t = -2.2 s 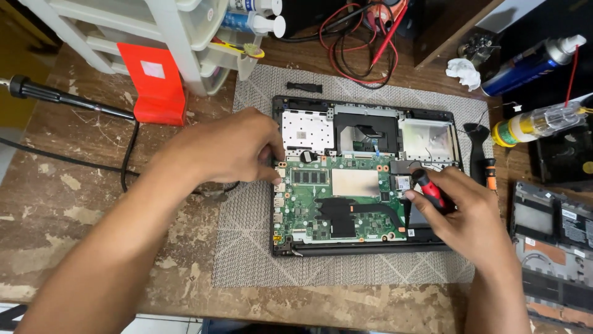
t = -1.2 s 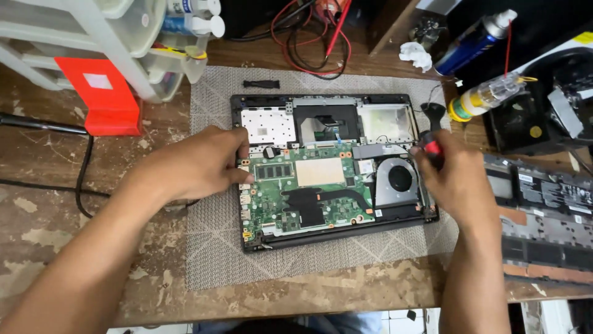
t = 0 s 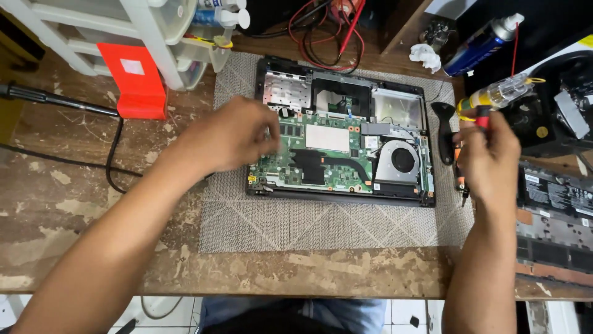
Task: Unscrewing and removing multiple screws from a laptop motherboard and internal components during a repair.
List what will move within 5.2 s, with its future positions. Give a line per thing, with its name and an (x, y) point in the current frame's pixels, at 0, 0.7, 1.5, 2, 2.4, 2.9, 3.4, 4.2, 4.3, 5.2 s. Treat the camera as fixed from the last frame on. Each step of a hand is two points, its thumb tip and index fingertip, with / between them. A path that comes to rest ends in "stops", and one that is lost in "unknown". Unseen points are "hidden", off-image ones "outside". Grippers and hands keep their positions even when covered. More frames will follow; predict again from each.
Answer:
red and black screwdriver: (482, 125) (319, 159) (289, 159) (279, 166) (295, 177) (272, 159) (264, 155) (268, 143) (274, 145) (275, 154)
left hand: (279, 150)/(276, 155) (278, 210)/(255, 162) (273, 213)/(265, 179) (274, 213)/(267, 163) (276, 180)/(320, 150) (289, 190)/(292, 143) (266, 172)/(282, 135) (259, 149)/(276, 120) (274, 147)/(286, 122) (283, 170)/(287, 134)
right hand: (469, 127)/(459, 116) (312, 159)/(346, 131) (279, 175)/(314, 139) (264, 186)/(285, 137) (295, 179)/(284, 157) (272, 175)/(303, 140) (273, 176)/(276, 166) (269, 172)/(261, 159) (275, 171)/(265, 159) (256, 182)/(260, 159)

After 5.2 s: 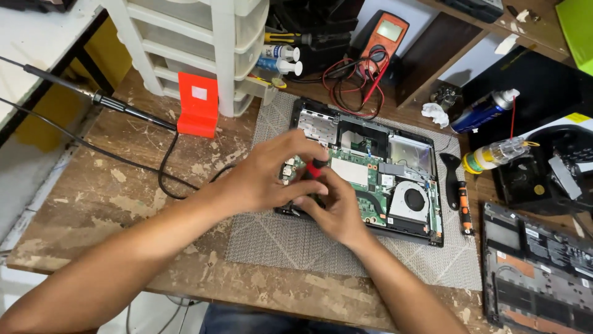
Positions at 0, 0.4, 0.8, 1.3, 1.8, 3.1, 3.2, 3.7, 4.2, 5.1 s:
red and black screwdriver: (312, 173) (311, 173) (310, 177) (307, 165) (310, 165) (293, 164) (296, 164) (296, 167) (294, 173) (297, 182)
left hand: (319, 187)/(329, 155) (322, 193)/(332, 158) (320, 190)/(329, 163) (320, 182)/(327, 147) (312, 171)/(324, 147) (309, 167)/(303, 139) (312, 173)/(308, 145) (310, 180)/(307, 152) (305, 189)/(301, 170) (304, 194)/(295, 180)
right hand: (290, 196)/(295, 177) (297, 194)/(298, 179) (297, 201)/(301, 187) (302, 197)/(306, 186) (306, 198)/(307, 184) (322, 185)/(314, 174) (321, 184)/(313, 175) (315, 186)/(313, 169) (313, 185)/(312, 177) (294, 246)/(299, 243)

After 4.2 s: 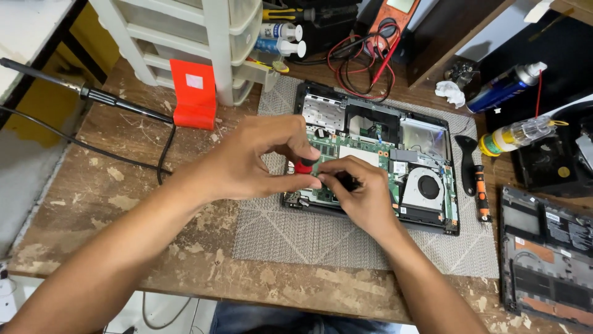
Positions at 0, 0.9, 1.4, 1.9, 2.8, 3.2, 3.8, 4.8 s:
red and black screwdriver: (302, 169) (306, 178) (307, 179) (304, 183) (301, 173) (306, 173) stops
left hand: (315, 185)/(310, 165) (313, 191)/(303, 176) (322, 198)/(316, 180) (299, 195)/(311, 189) (320, 183)/(314, 165) (325, 204)/(318, 168) (319, 189)/(323, 153) (313, 180)/(320, 158)
right hand: (321, 177)/(320, 169) (304, 242)/(308, 239) (287, 193)/(293, 191) (282, 198)/(293, 196) (290, 187)/(302, 173) (291, 193)/(304, 178) (303, 187)/(294, 179) (303, 190)/(286, 171)

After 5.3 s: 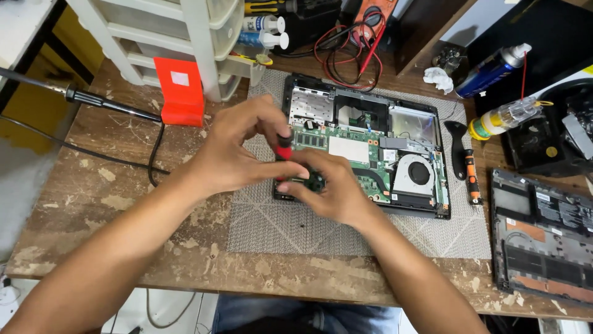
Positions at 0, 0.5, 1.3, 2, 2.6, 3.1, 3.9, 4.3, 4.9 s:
red and black screwdriver: (284, 154) (266, 131) (264, 126) (290, 152) (282, 146) (283, 148) (458, 178) (525, 197) (521, 195)
left hand: (302, 171)/(288, 137) (286, 120)/(247, 96) (282, 105)/(242, 86) (310, 149)/(285, 130) (296, 135)/(254, 115) (297, 132)/(251, 113) (485, 189)/(482, 155) (543, 204)/(577, 196) (558, 205)/(576, 199)
right hand: (279, 190)/(280, 162) (283, 185)/(287, 157) (308, 200)/(294, 200) (322, 226)/(288, 208) (313, 194)/(314, 186) (303, 211)/(308, 192) (440, 205)/(444, 196) (487, 203)/(485, 200) (483, 199)/(487, 207)

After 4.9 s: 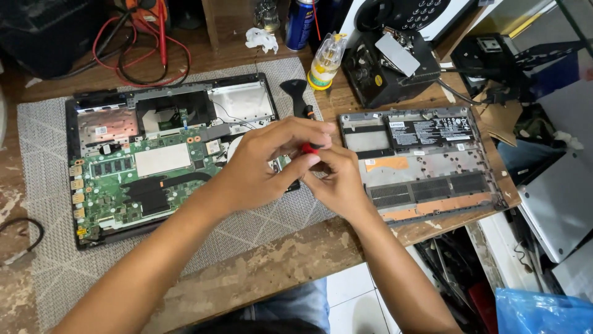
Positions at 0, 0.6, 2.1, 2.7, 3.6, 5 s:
red and black screwdriver: (309, 150) (293, 155) (300, 148) (296, 153) (301, 150) (331, 147)
left hand: (316, 156)/(329, 144) (307, 143)/(287, 153) (310, 155)/(313, 131) (319, 181)/(313, 142) (313, 160)/(314, 141) (200, 207)/(195, 207)
right hand: (299, 161)/(306, 167) (290, 164)/(300, 158) (285, 169)/(280, 160) (291, 167)/(291, 155) (286, 168)/(284, 150) (334, 148)/(344, 135)

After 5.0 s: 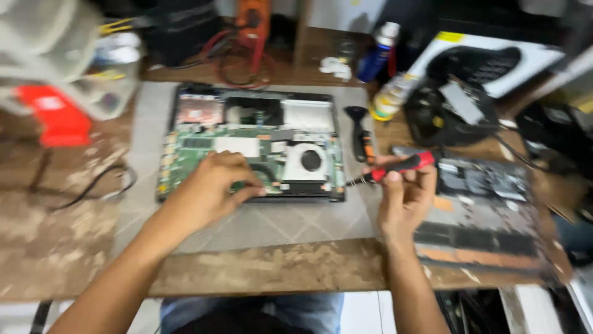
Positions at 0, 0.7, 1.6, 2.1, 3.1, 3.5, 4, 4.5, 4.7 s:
red and black screwdriver: (389, 169) (379, 168) (374, 175) (369, 179) (372, 175) (367, 176) stops
left hand: (263, 192)/(259, 191) (262, 221)/(263, 206) (330, 206)/(337, 198) (331, 207)/(335, 200) (331, 206)/(338, 195) (364, 181)/(384, 149) (384, 168)/(379, 161) (393, 173)/(384, 168) (391, 187)/(394, 158)
right hand: (392, 170)/(404, 160) (368, 177)/(415, 136) (357, 184)/(381, 157) (355, 189)/(380, 164) (354, 185)/(383, 155) (352, 187)/(375, 161) (346, 190)/(369, 164) (349, 194)/(357, 187) (359, 177)/(358, 181)

